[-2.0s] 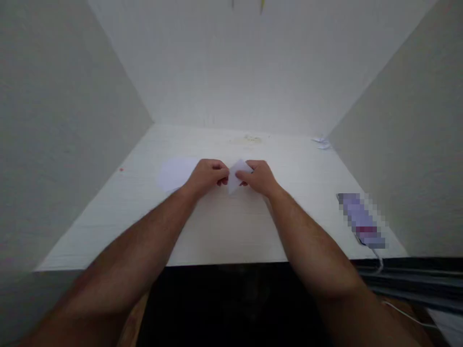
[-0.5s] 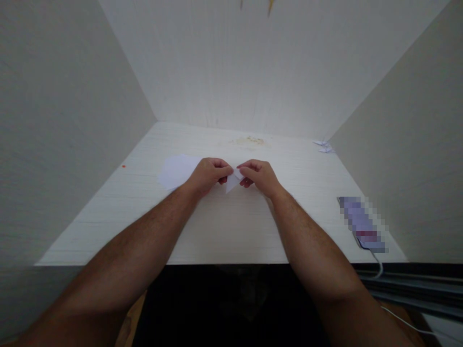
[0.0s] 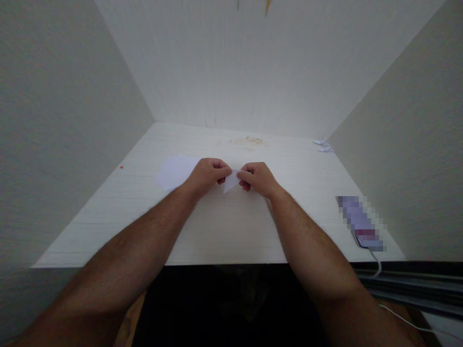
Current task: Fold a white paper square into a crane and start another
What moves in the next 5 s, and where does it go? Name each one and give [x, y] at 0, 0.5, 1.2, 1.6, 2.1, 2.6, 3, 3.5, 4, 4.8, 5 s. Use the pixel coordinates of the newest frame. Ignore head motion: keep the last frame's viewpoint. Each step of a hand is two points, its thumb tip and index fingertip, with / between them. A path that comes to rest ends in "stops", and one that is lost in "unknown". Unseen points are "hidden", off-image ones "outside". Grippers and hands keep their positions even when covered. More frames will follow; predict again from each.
folded white paper square: [232, 180] [231, 180] [231, 175] [231, 173] [232, 171] [232, 175] [233, 178] [234, 185] [236, 182] stops
left hand: [231, 172]/[228, 176] [238, 176]/[230, 177] [236, 175]/[229, 177] [232, 172]/[227, 174] [231, 171]/[225, 173] [237, 175]/[229, 179] [238, 177]/[227, 182] [240, 181]/[226, 184] [241, 178]/[231, 183] [238, 179]/[232, 180] [237, 178]/[231, 179]

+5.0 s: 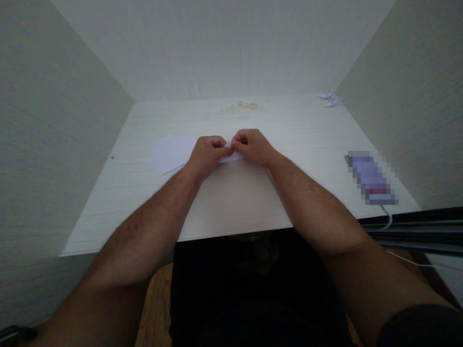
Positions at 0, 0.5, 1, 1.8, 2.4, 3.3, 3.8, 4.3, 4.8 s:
folded white paper square: [231, 154] [226, 146] [224, 142] [221, 148] [222, 146] [222, 145] [223, 147] [223, 142] [228, 139]
left hand: [232, 151]/[226, 153] [226, 145]/[215, 145] [223, 139]/[214, 142] [219, 138]/[219, 140] [223, 139]/[222, 139] [218, 140]/[215, 139] [228, 143]/[225, 143] [219, 135]/[219, 135] [228, 139]/[227, 132]
right hand: [231, 144]/[233, 149] [229, 139]/[241, 151] [229, 128]/[240, 141] [225, 141]/[241, 151] [226, 144]/[231, 147] [235, 144]/[234, 152] [229, 145]/[235, 149] [227, 148]/[230, 143] [226, 140]/[233, 141]

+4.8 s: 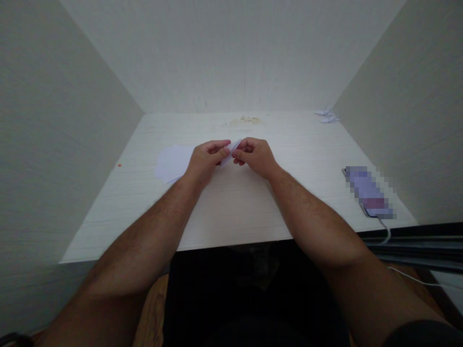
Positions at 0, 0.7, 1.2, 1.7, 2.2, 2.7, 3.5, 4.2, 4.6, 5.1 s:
folded white paper square: [231, 150] [231, 148] [232, 149] [235, 150] [234, 152] [237, 153] [238, 157] [232, 148] [232, 149] [229, 143]
left hand: [231, 151]/[230, 144] [236, 159]/[232, 145] [235, 158]/[231, 144] [231, 153]/[231, 145] [230, 151]/[226, 154] [233, 153]/[230, 156] [235, 155]/[229, 156] [228, 149]/[223, 149] [229, 150]/[223, 148] [225, 147]/[219, 143]
right hand: [229, 152]/[236, 152] [231, 153]/[234, 152] [233, 154]/[233, 153] [236, 149]/[237, 149] [236, 151]/[240, 149] [237, 157]/[239, 156] [235, 160]/[235, 155] [231, 158]/[229, 156] [228, 162]/[225, 154] [231, 150]/[233, 152]

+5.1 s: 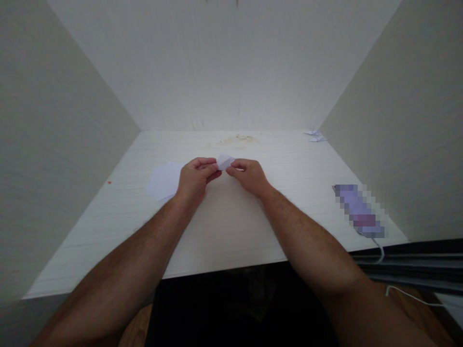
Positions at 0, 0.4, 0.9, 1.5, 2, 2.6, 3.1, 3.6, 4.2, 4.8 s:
folded white paper square: [224, 162] [224, 166] [221, 163] [222, 166] [222, 166] [223, 167] [221, 169] [221, 171] [222, 175] [224, 171]
left hand: [220, 166]/[214, 162] [226, 172]/[221, 155] [226, 172]/[217, 159] [228, 173]/[224, 166] [225, 170]/[220, 164] [227, 170]/[220, 159] [226, 170]/[220, 162] [226, 171]/[220, 164] [227, 169]/[222, 167] [222, 168]/[218, 163]

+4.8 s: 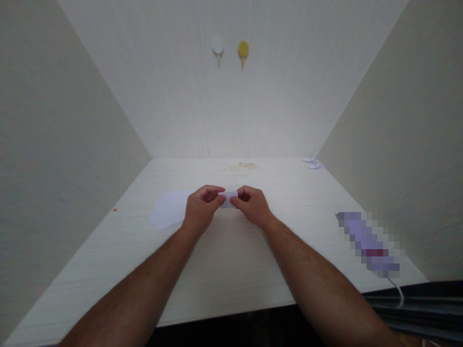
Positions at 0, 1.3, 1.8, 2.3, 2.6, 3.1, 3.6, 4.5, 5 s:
left hand: [227, 196]/[224, 191] [224, 194]/[216, 193] [231, 203]/[227, 192] [232, 205]/[228, 200] [233, 202]/[228, 202] [232, 202]/[227, 202] [229, 200]/[225, 201] [231, 202]/[227, 201] [227, 197]/[222, 198]

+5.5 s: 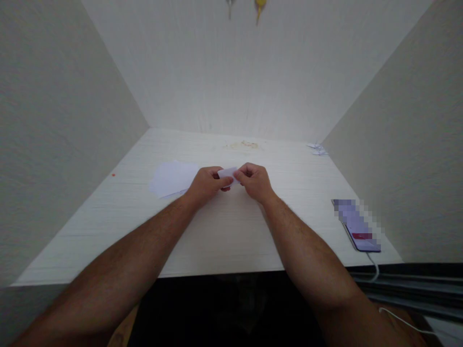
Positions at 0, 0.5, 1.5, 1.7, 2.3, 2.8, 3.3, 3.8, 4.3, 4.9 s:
folded white paper square: [229, 175] [226, 175] [230, 168] [231, 166] [234, 167] [233, 164] [228, 170] [228, 173] stops
left hand: [233, 179]/[229, 180] [228, 174]/[226, 178] [221, 165]/[226, 170] [227, 171]/[224, 171] [233, 177]/[229, 170] [234, 176]/[230, 172] [231, 172]/[226, 170] [231, 174]/[225, 173] [231, 173]/[227, 177] [232, 174]/[228, 178]
right hand: [234, 173]/[238, 178] [233, 177]/[237, 180] [236, 170]/[240, 173] [237, 168]/[240, 171] [234, 169]/[238, 173] [232, 171]/[235, 172] [230, 175]/[234, 179] [235, 169]/[237, 168] [233, 172]/[235, 173] [234, 171]/[237, 173]

